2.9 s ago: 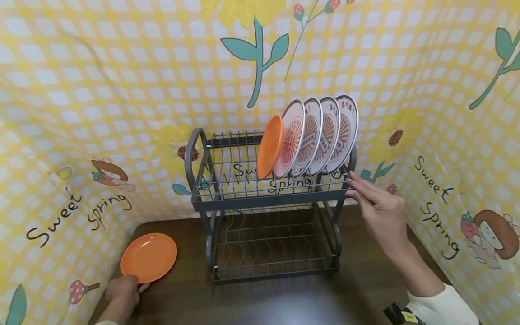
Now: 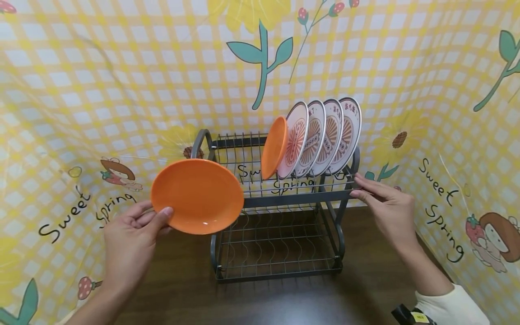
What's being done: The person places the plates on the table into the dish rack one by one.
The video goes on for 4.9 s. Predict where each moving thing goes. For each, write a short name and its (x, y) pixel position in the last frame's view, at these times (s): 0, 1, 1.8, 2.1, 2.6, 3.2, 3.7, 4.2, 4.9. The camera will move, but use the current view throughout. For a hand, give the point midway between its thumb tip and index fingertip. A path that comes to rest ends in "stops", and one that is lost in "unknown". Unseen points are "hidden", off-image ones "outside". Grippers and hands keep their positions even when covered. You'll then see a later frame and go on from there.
orange plastic plate: hidden (238, 193) (266, 204) (269, 203) (287, 155) (271, 120) (261, 123) (255, 137) (254, 148)
right hand: (344, 185) (351, 188) (289, 200) (294, 199) (313, 163) (287, 117) (268, 116) (250, 127) (247, 130)

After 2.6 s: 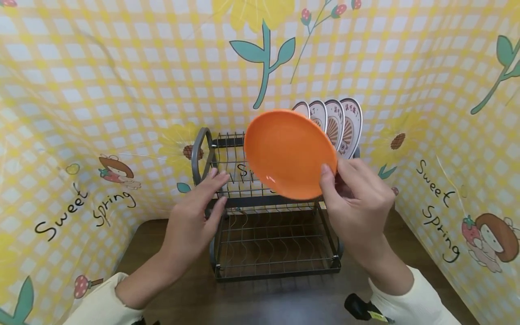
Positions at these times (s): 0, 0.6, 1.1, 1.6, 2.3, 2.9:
orange plastic plate: (290, 154) (275, 119) (263, 123) (257, 136) (255, 147) (256, 150)
right hand: (316, 163) (291, 116) (270, 115) (252, 126) (248, 129) (248, 133)

